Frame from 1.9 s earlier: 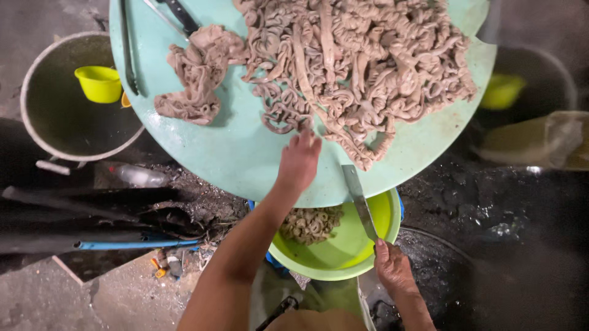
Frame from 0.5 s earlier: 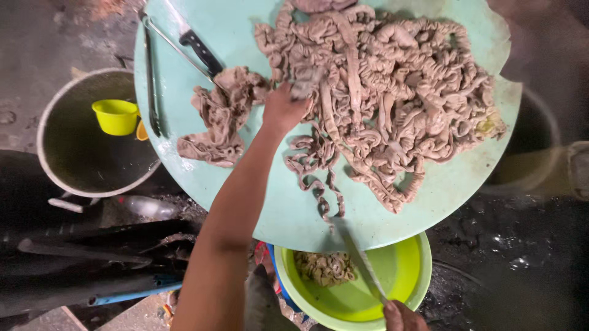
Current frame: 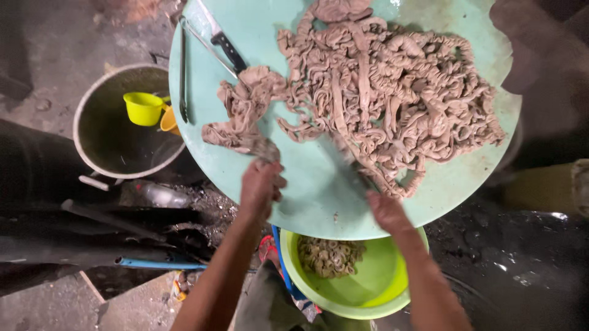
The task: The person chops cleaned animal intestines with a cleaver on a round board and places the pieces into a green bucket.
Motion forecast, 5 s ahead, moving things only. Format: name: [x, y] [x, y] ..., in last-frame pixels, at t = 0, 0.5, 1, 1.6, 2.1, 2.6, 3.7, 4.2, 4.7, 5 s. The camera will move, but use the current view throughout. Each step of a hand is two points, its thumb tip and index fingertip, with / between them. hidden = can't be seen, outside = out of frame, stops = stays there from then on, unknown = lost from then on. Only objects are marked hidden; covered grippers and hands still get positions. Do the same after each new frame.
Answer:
steel cleaver: [355, 171] [375, 162] [373, 167] [372, 171] [343, 219] [333, 199] [325, 205] [332, 217] [317, 190] [327, 197]
small bunch of intestines: [266, 154] [312, 182] [314, 193] [317, 203] [327, 200] [333, 194] [327, 191] [326, 196] [325, 189] [321, 191]
left hand: [275, 162]/[276, 163] [318, 191]/[299, 183] [302, 182]/[309, 173] [321, 216]/[304, 189] [320, 204]/[324, 193] [320, 205]/[324, 192] [317, 203]/[315, 190] [321, 212]/[311, 178] [308, 199]/[310, 184] [313, 204]/[304, 179]
right hand: [369, 190]/[371, 197] [391, 183]/[387, 196] [386, 194]/[381, 205] [385, 200]/[379, 213] [367, 257]/[367, 262] [350, 229]/[352, 236] [341, 231]/[349, 238] [354, 257]/[352, 258] [334, 218]/[337, 225] [344, 232]/[342, 233]

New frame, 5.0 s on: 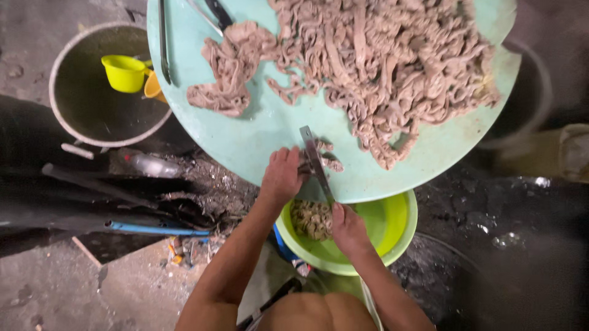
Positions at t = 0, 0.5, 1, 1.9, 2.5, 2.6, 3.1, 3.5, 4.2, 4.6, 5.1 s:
steel cleaver: [318, 170] [307, 180] [318, 178] [306, 189] [308, 172] [335, 176] [319, 183] [312, 150] [314, 165] [303, 170] [380, 200]
small bunch of intestines: [313, 161] [312, 161] [312, 164] [309, 162] [322, 162] [334, 162] [334, 162] [334, 162] [334, 162] [334, 162] [353, 165]
left hand: [304, 177]/[295, 152] [295, 174]/[294, 159] [300, 183]/[288, 149] [289, 177]/[288, 165] [284, 169]/[287, 165] [292, 166]/[296, 161] [300, 175]/[300, 168] [294, 174]/[298, 170] [291, 174]/[295, 165] [293, 177]/[296, 173] [348, 168]/[342, 144]
right hand: [336, 204]/[334, 206] [323, 203]/[328, 209] [340, 215]/[338, 217] [329, 224]/[328, 228] [327, 212]/[329, 202] [343, 225]/[349, 212] [338, 217]/[338, 220] [328, 184]/[328, 191] [333, 203]/[332, 209] [324, 202]/[323, 207] [390, 234]/[387, 238]

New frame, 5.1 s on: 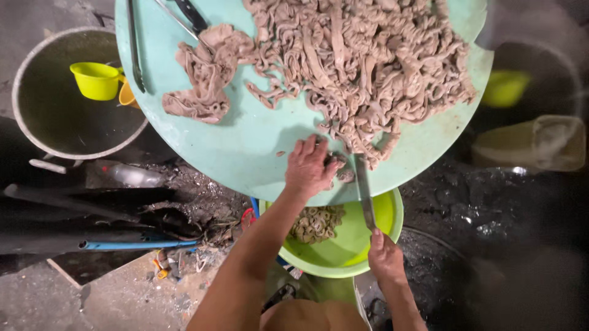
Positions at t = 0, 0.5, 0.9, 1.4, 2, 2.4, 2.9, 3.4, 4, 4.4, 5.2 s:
steel cleaver: [365, 197] [342, 220] [351, 209] [353, 209] [356, 218] [352, 214] [353, 208] [371, 207] stops
small bunch of intestines: [335, 167] [320, 221] hidden hidden hidden hidden hidden hidden hidden hidden hidden
long intestine strand: hidden hidden hidden hidden [330, 87] [319, 143] [279, 151] [301, 151] [297, 160] [267, 147] [278, 149]
left hand: [331, 168]/[324, 144] [315, 228]/[316, 219] [298, 169]/[287, 146] [322, 210]/[327, 190] [313, 73]/[317, 67] [283, 153]/[277, 151] [209, 141]/[223, 142] [331, 153]/[332, 154] [253, 164]/[254, 160] [218, 149]/[214, 145] [375, 133]/[372, 116]
right hand: [377, 230]/[374, 234] [372, 249]/[372, 250] [373, 238]/[368, 254] [372, 239]/[368, 249] [374, 245]/[366, 257] [371, 246]/[364, 259] [374, 241]/[367, 262] [385, 240]/[369, 259] stops

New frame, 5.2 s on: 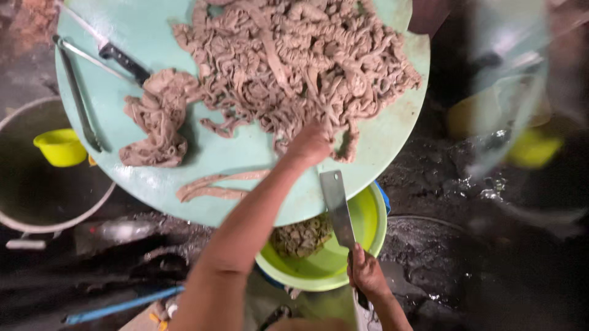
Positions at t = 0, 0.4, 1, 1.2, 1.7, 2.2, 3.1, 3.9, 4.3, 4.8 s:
steel cleaver: [339, 213] [336, 212] [337, 211] [338, 211] [343, 215] [342, 211] [338, 154] [335, 197] [335, 200] [331, 195]
long intestine strand: [235, 179] [241, 156] [183, 177] [184, 185] [181, 188] [169, 182] [29, 140] [205, 179] [209, 180] [218, 172]
left hand: [327, 141]/[322, 124] [242, 154]/[240, 152] [110, 188]/[118, 185] [155, 178]/[122, 180] [231, 189]/[229, 192] [217, 171]/[202, 164] outside [286, 201]/[291, 196] [284, 196]/[286, 189] [300, 178]/[296, 162]
right hand: [358, 244]/[351, 266] [358, 242]/[353, 266] [360, 243]/[356, 264] [359, 242]/[355, 262] [363, 243]/[358, 269] [363, 240]/[357, 261] [358, 178]/[360, 202] [355, 229]/[350, 254] [356, 234]/[349, 258] [344, 238]/[337, 253]

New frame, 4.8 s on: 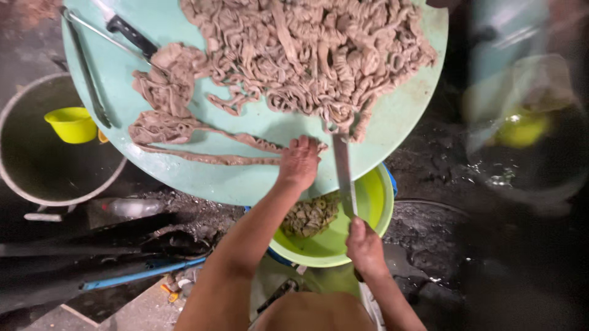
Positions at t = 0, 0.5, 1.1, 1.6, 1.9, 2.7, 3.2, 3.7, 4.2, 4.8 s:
steel cleaver: [345, 180] [326, 174] [325, 172] [319, 166] [304, 172] [301, 161] [289, 164] [340, 190] [317, 192] [301, 156]
long intestine strand: [235, 153] [231, 154] [227, 156] [222, 159] [217, 159] [208, 155] [205, 165] [238, 163] [225, 163] [215, 161]
left hand: [315, 162]/[312, 146] [307, 161]/[309, 152] [297, 166]/[297, 155] [297, 170]/[294, 155] [289, 174]/[290, 155] [271, 173]/[271, 157] [267, 173]/[267, 170] [312, 172]/[314, 167] [290, 179]/[290, 163] [280, 176]/[282, 171]
right hand: [357, 223]/[349, 238] [339, 209]/[338, 218] [339, 208]/[335, 217] [330, 201]/[327, 207] [319, 201]/[319, 207] [315, 203]/[314, 210] [304, 194]/[307, 202] [348, 226]/[346, 233] [333, 228]/[332, 237] [317, 184]/[317, 191]

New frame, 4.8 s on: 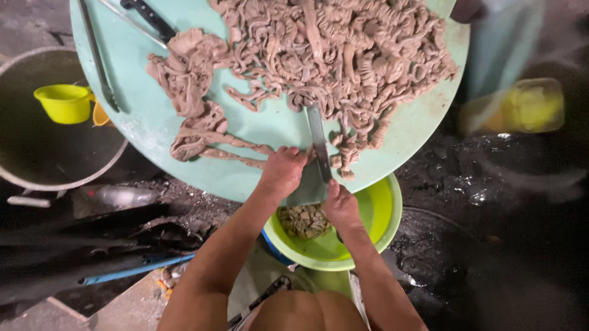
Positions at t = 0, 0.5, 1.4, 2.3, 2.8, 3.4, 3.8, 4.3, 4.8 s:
steel cleaver: [319, 152] [338, 205] [311, 183] [347, 173] [325, 191] [326, 170] [304, 171] [340, 176] [342, 180]
long intestine strand: [235, 151] [236, 154] [224, 150] [258, 156] [249, 156] [249, 157] [243, 152] [251, 164] [262, 158]
left hand: [299, 170]/[301, 166] [298, 168]/[300, 161] [286, 173]/[283, 165] [329, 171]/[331, 159] [301, 178]/[302, 169] [299, 168]/[302, 160] [291, 170]/[292, 161] [304, 172]/[304, 169] [314, 148]/[315, 152]
right hand: [334, 182]/[332, 189] [354, 241]/[348, 250] [333, 221]/[330, 223] [360, 211]/[355, 220] [344, 226]/[343, 231] [339, 207]/[335, 213] [323, 207]/[323, 213] [353, 209]/[350, 214] [355, 221]/[348, 235]

